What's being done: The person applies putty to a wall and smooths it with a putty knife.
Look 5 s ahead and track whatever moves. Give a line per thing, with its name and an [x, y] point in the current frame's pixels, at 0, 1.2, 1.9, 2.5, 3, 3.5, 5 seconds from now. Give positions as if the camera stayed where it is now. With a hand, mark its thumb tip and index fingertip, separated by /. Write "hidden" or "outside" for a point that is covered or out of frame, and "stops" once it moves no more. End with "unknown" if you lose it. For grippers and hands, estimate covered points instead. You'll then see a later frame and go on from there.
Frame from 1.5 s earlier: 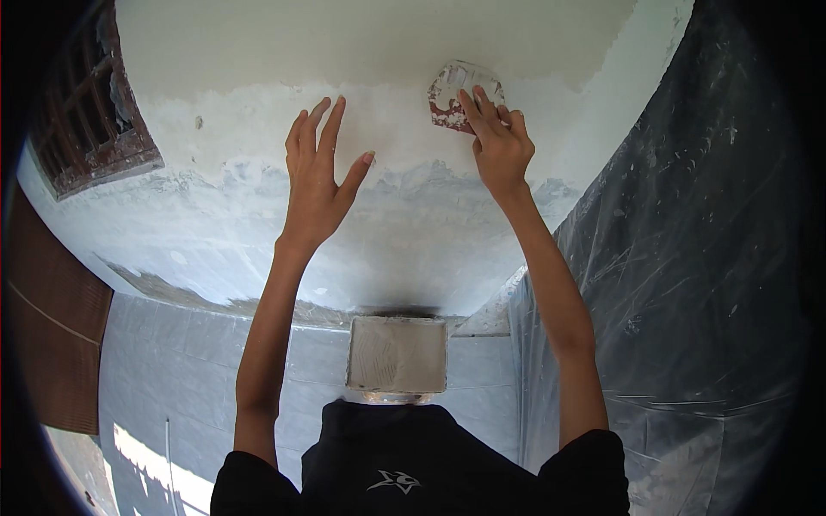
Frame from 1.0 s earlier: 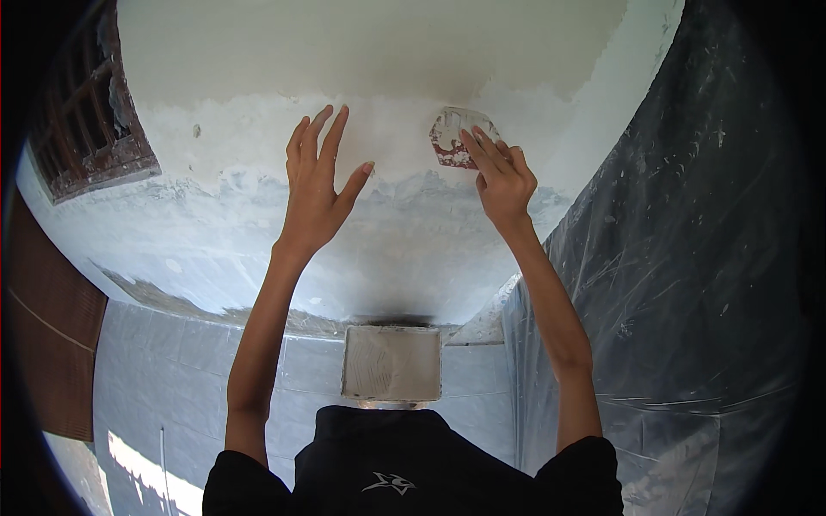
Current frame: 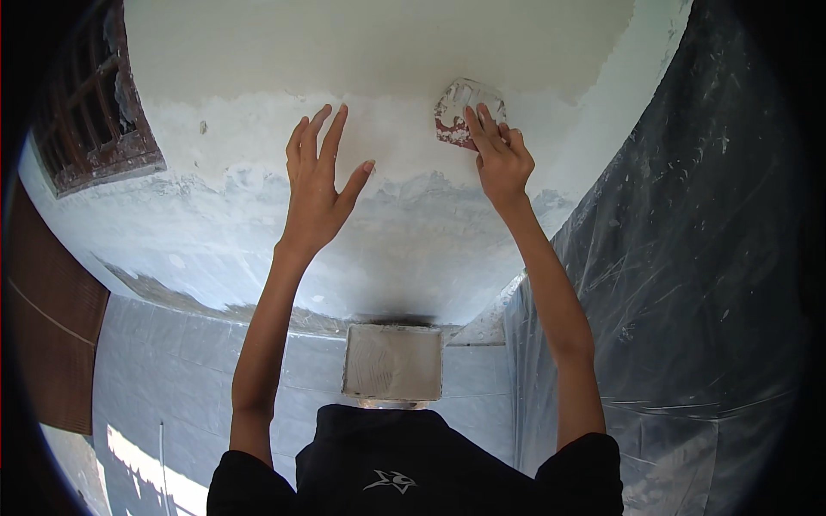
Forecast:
red putty knife caked with putty: [469, 114] [473, 125] [453, 100] [473, 68] [558, 73] [506, 69] [547, 78]
left hand: [368, 163]/[346, 110] [376, 184]/[360, 126] [358, 173]/[335, 116] [359, 179]/[339, 119] [359, 165]/[337, 107] [368, 161]/[347, 103] [340, 185]/[318, 122]
right hand: [484, 132]/[468, 111] [494, 138]/[473, 118] [456, 125]/[465, 99] [478, 86]/[496, 73] [542, 85]/[560, 79] [519, 86]/[533, 77] [533, 91]/[547, 86]

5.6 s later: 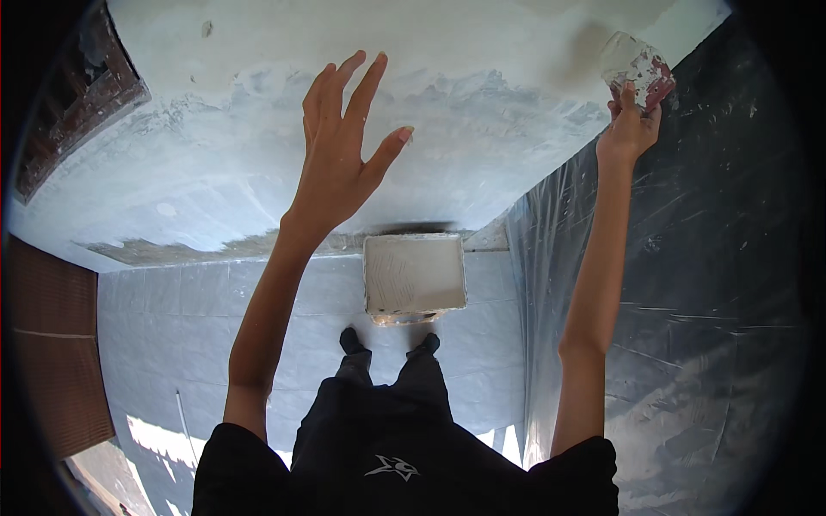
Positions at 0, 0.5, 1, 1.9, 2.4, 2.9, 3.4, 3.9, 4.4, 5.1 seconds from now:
red putty knife caked with putty: [638, 70] [464, 261] [436, 286] [416, 295] [411, 303] [410, 299] [420, 274] [504, 181] [570, 40] [552, 22]
left hand: [404, 133]/[381, 64] [379, 283]/[367, 250] [379, 321]/[359, 293] [379, 318]/[361, 292] [379, 318]/[361, 292] [380, 319]/[362, 294] [370, 305]/[356, 279] [407, 208]/[397, 164] [469, 105]/[460, 53] [476, 36]/outside
right hand: [621, 83]/[635, 84] [461, 269]/[468, 265] [434, 294]/[444, 285] [423, 301]/[418, 289] [418, 305]/[410, 297] [416, 299]/[410, 288] [424, 280]/[422, 270] [510, 192]/[509, 183] [577, 68]/[579, 42] [561, 43]/[556, 24]

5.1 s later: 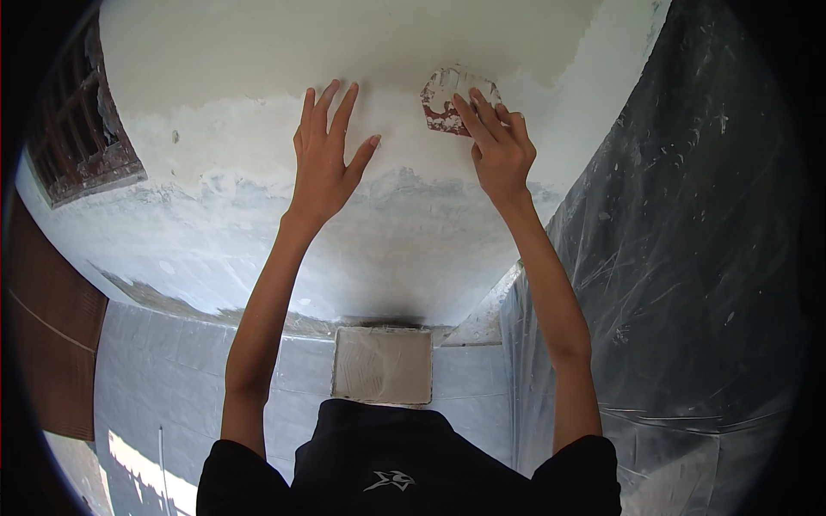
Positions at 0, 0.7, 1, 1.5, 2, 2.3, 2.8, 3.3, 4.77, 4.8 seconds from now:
red putty knife caked with putty: [460, 102] [475, 113] [481, 109] [461, 148] [442, 97] [454, 129] [489, 99] [466, 149] [447, 69] [452, 68]
left hand: [374, 138]/[357, 87] [375, 143]/[359, 92] [369, 148]/[353, 99] [370, 141]/[354, 89] [367, 141]/[351, 89] [364, 156]/[348, 102] [365, 166]/[349, 115] [366, 159]/[351, 103] [343, 175]/[327, 120] [346, 176]/[329, 121]
right hand: [476, 123]/[459, 104] [492, 133]/[474, 112] [493, 136]/[478, 116] [479, 153]/[463, 134] [458, 118]/[441, 100] [473, 136]/[454, 120] [502, 133]/[489, 108] [488, 152]/[471, 133] [477, 82]/[494, 66] [482, 81]/[500, 65]

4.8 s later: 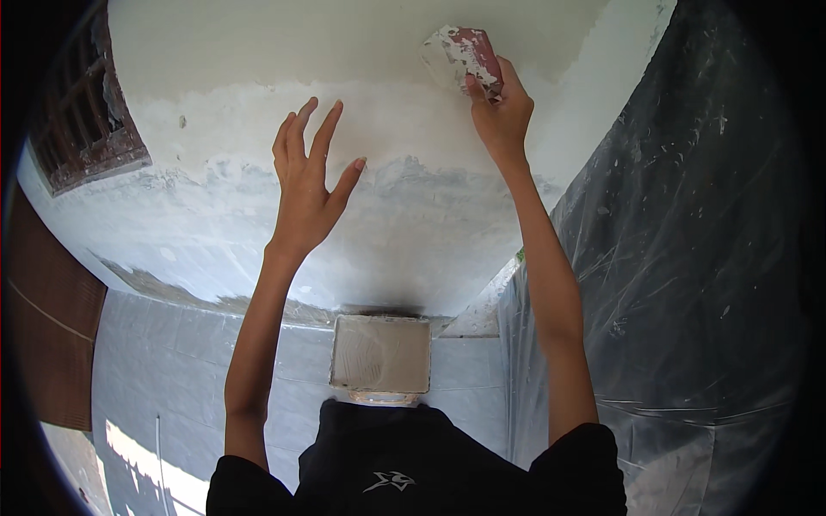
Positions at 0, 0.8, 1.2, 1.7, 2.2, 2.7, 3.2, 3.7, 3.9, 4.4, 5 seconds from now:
red putty knife caked with putty: [465, 61] [505, 70] [521, 63] [541, 39] [460, 58] [510, 42] [542, 31] [500, 68] [518, 39] [504, 50] [508, 43]
left hand: [357, 161]/[343, 106] [376, 164]/[364, 111] [373, 165]/[362, 112] [380, 147]/[367, 91] [373, 115]/[358, 64] [376, 81]/[362, 33] [362, 65]/[350, 21] [367, 70]/[359, 25] [374, 73]/[367, 28] [375, 83]/[370, 39] [399, 104]/[391, 58]
right hand: [494, 74]/[512, 59] [510, 90]/[524, 74] [526, 80]/[542, 62] [532, 63]/[549, 44] [480, 74]/[491, 50] [516, 58]/[530, 37] [545, 52]/[560, 36] [518, 77]/[519, 53] [523, 55]/[531, 33] stops

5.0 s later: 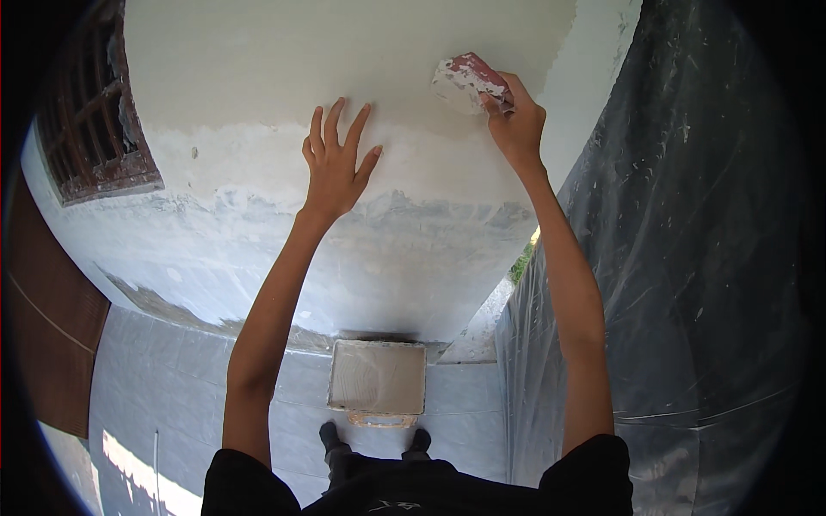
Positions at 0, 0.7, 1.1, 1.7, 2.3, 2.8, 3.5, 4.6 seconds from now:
red putty knife caked with putty: [471, 84] [458, 105] [503, 213] [396, 391] [379, 355] [375, 359] [355, 411] [366, 381]
left hand: [377, 147]/[369, 107] [368, 201]/[358, 162] [353, 274]/[338, 235] [340, 416]/[324, 391] unknown
right hand: [484, 97]/[492, 76] [478, 109]/[486, 88] [497, 232]/[518, 224] [395, 398]/[403, 390] [382, 357]/[382, 346] [378, 363]/[372, 353] [369, 414]/[357, 406] [368, 387]/[370, 378]

